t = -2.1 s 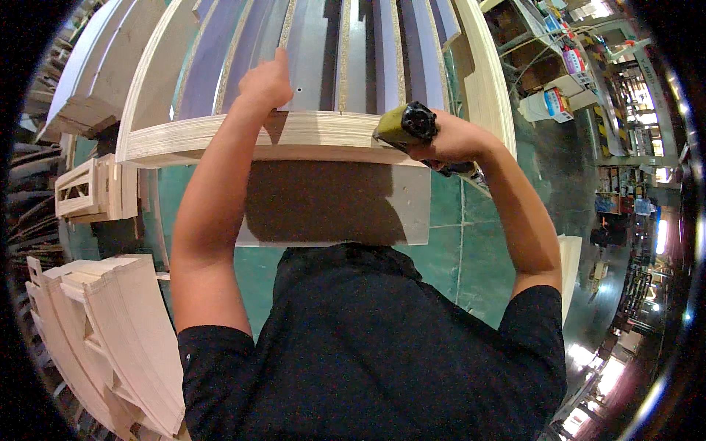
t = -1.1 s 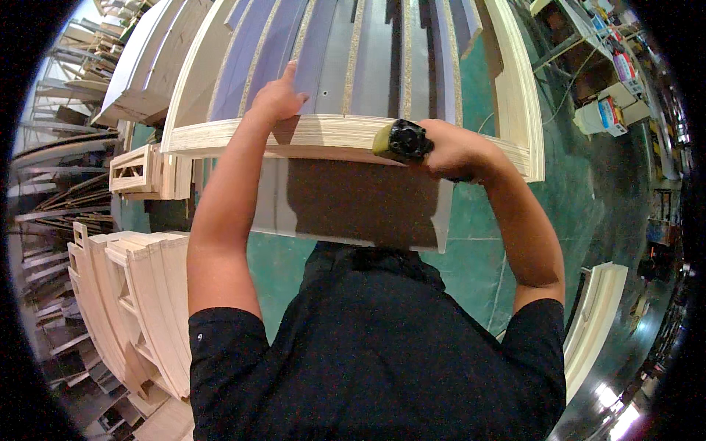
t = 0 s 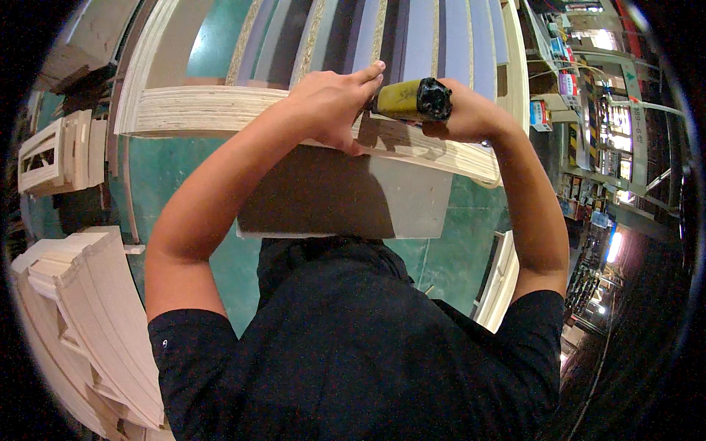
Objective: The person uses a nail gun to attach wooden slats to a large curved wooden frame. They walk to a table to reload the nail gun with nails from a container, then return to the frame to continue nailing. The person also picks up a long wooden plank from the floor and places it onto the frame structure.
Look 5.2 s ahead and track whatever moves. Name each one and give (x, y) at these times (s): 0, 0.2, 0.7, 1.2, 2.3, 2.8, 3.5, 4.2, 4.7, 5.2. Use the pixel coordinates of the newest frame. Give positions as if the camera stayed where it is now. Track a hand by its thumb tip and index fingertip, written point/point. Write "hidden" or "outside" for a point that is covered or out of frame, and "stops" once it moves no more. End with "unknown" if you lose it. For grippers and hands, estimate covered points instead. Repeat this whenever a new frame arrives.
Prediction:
yellow and black nail gun: (415, 101) (415, 102) (425, 117) (413, 120) (414, 107) (354, 85) (355, 87) (352, 109) (332, 101) (337, 97)
left hand: (354, 148)/(376, 79) (352, 148)/(375, 80) (358, 143)/(379, 77) (297, 57)/(295, 23) (286, 117)/(313, 39) (292, 137)/(321, 67) (294, 140)/(321, 69) (245, 50)/(243, 21) (232, 48)/(233, 18) (229, 53)/(235, 18)
right hand: (429, 132)/(413, 111) (425, 130)/(412, 109) (438, 146)/(428, 127) (428, 146)/(421, 131) (424, 142)/(413, 119) (364, 118)/(355, 96) (368, 115)/(357, 95) (373, 137)/(362, 119) (363, 129)/(357, 116) (364, 130)/(361, 118)

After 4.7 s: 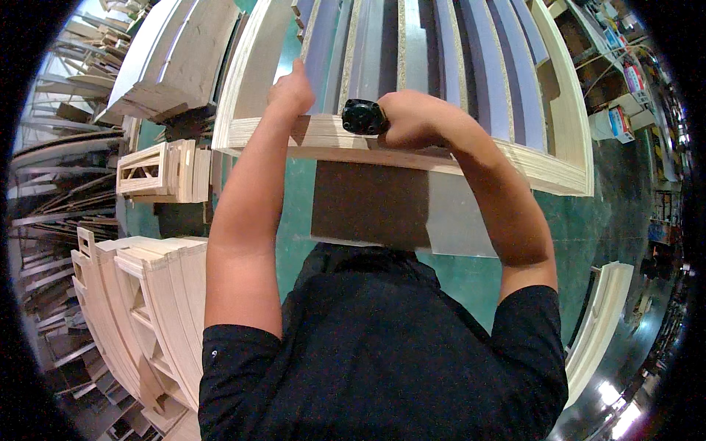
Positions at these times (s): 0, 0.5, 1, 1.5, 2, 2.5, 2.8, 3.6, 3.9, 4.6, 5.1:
yellow and black nail gun: (366, 118) (369, 114) (390, 118) (345, 102) (319, 97) (324, 104) (432, 247) (506, 329) (528, 331) (594, 182) (583, 48)
left hand: (299, 89)/(296, 67) (297, 94)/(297, 67) (319, 112)/(307, 71) (297, 153)/(308, 92) (302, 152)/(310, 92) (301, 153)/(308, 92) (311, 118)/(306, 92) (555, 270)/(548, 262) (585, 263)/(580, 259) (606, 149)/(601, 143) (534, 14)/(525, 6)
right hand: (394, 137)/(392, 129) (394, 137)/(395, 130) (409, 139)/(399, 127) (357, 128)/(349, 108) (325, 120)/(320, 105) (336, 129)/(325, 113) (446, 261)/(435, 239) (501, 326)/(502, 328) (523, 331)/(516, 337) (593, 187)/(593, 188) (589, 54)/(583, 42)

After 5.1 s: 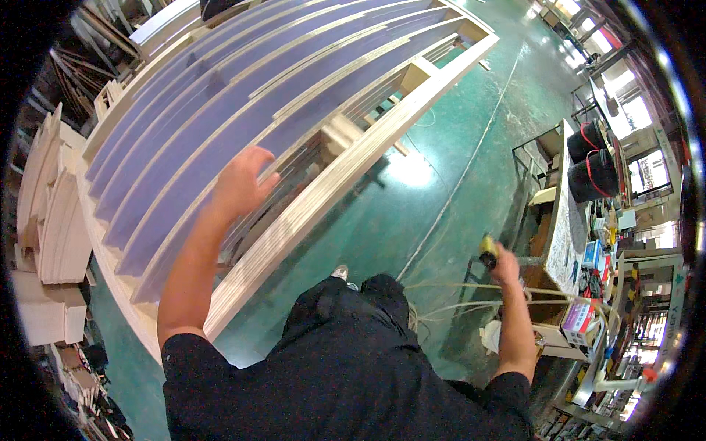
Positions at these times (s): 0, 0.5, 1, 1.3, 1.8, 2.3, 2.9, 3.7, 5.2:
yellow and black nail gun: (489, 254) (469, 63) (315, 71) (294, 86) (290, 86) (377, 40) (413, 30) (412, 31) (383, 16)
left hand: (275, 178)/(271, 160) (287, 132)/(271, 120) (289, 132)/(277, 128) (289, 132)/(280, 124) (289, 129)/(281, 122) (290, 130)/(276, 120) (388, 63)/(381, 56) (386, 61)/(382, 57) (365, 47)/(360, 43)
right hand: (493, 266)/(497, 245) (476, 70)/(466, 53) (338, 71)/(318, 69) (316, 86)/(301, 88) (308, 89)/(293, 90) (390, 42)/(375, 42) (428, 34)/(416, 30) (426, 32)/(415, 29) (398, 18)/(384, 17)

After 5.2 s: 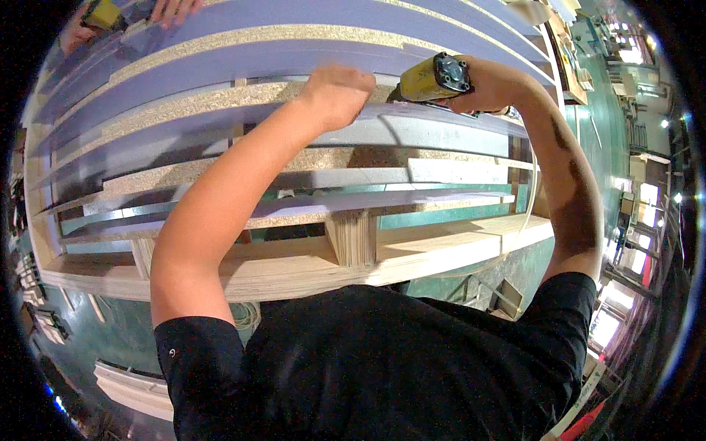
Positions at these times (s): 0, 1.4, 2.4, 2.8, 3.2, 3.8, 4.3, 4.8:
yellow and black nail gun: (437, 80) (430, 7) (102, 55) (90, 88) (81, 122) (75, 140) (381, 380) (359, 388)
left hand: (355, 101)/(357, 89) (346, 47)/(346, 25) (146, 76)/(143, 53) (147, 72)/(147, 52) (153, 68)/(151, 47) (153, 68)/(149, 50) (124, 119)/(126, 97) (171, 153)/(168, 131)
right hand: (454, 109)/(440, 82) (454, 44)/(446, 33) (144, 43)/(146, 38) (150, 72)/(158, 57) (140, 105)/(145, 89) (140, 117)/(150, 99) (377, 349)/(375, 337) (342, 379)/(350, 380)

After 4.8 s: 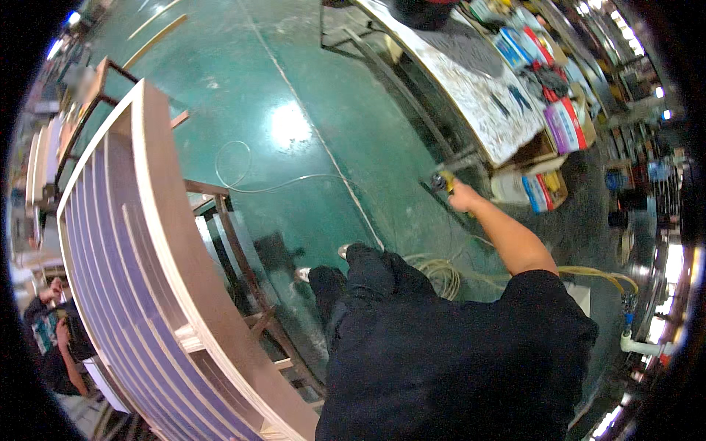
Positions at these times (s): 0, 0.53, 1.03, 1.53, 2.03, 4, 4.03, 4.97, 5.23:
yellow and black nail gun: (445, 183) (488, 131) (503, 135) hidden hidden hidden hidden hidden hidden
left hand: (233, 414)/(228, 415) outside outside outside (397, 407)/(401, 404) (505, 411)/(503, 409) (510, 410)/(509, 407) (558, 331)/(553, 324) (565, 315)/(559, 311)
right hand: (449, 195)/(455, 179) (490, 138)/(493, 125) (410, 154)/(409, 146) (334, 395)/(328, 394) (384, 309)/(383, 305) outside (463, 440)/outside (545, 359)/(543, 357) (556, 333)/(554, 332)

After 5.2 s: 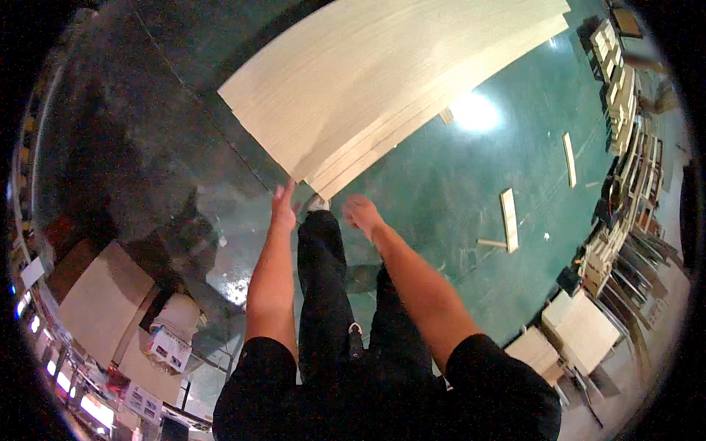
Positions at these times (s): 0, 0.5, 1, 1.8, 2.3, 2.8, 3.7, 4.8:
long pale wooden plank: (425, 85) (421, 95) (405, 108) (431, 120) (430, 108) (432, 116) (494, 92) (258, 261)
left hand: (291, 182)/(287, 184) (315, 166)/(308, 167) (316, 174)/(307, 169) (330, 246)/(332, 242) (346, 177)/(341, 160) (363, 201)/(362, 179) (298, 235)/(296, 241) (433, 260)/(423, 239)
right hand: (344, 205)/(344, 203) (353, 196)/(354, 192) (356, 193)/(356, 190) (369, 169)/(370, 172) (357, 154)/(355, 160) (368, 173)/(369, 174) (360, 237)/(360, 236) outside/(200, 434)

